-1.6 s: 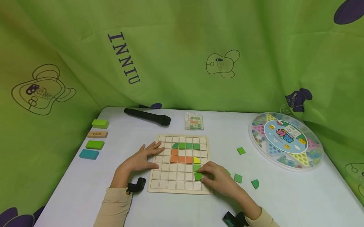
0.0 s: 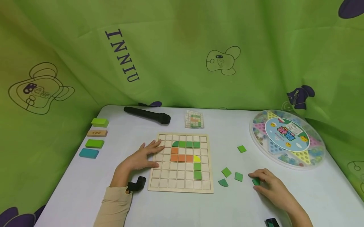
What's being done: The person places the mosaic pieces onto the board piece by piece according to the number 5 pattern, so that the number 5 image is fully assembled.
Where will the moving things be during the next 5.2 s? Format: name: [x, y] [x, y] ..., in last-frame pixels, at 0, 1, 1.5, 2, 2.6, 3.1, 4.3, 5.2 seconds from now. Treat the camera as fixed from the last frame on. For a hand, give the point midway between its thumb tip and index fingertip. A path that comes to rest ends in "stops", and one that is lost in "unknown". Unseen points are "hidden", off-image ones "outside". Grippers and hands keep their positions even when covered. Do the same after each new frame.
dark green quarter-circle tile: [256, 182] [233, 182] [201, 184] [197, 185] stops
light green square tile: [226, 172] [226, 172] [226, 172] [226, 172] [226, 172] [226, 173] [191, 184] [189, 184]
right hand: [251, 182] [232, 183] [199, 186] [194, 186] [200, 184] [226, 173] [191, 185] [191, 184]

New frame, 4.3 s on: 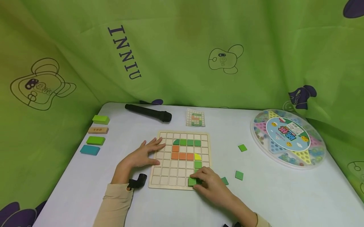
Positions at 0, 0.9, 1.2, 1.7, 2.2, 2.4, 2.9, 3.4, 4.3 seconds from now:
medium green square tile: [239, 175] [239, 175] [239, 175] [239, 175] [233, 173] [220, 175] [186, 181] [181, 181] [181, 181]
right hand: [191, 183] [192, 182] [212, 178] [239, 176] [233, 175] [220, 177] [185, 182] [180, 184] [225, 181]

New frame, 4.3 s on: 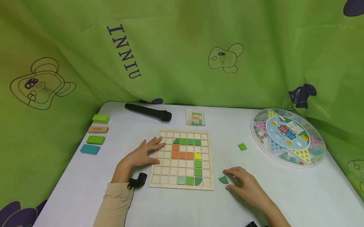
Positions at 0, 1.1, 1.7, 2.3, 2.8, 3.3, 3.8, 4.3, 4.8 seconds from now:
dark green quarter-circle tile: [224, 180] [202, 180] [173, 179] stops
light green square tile: [242, 147] [242, 147] [242, 147] [242, 147] [242, 147] [242, 147] [238, 148] [207, 162] [179, 171]
right hand: [225, 180] [202, 182] [172, 183] [178, 177] [223, 159] [243, 147] [239, 149] [207, 164] [177, 173]

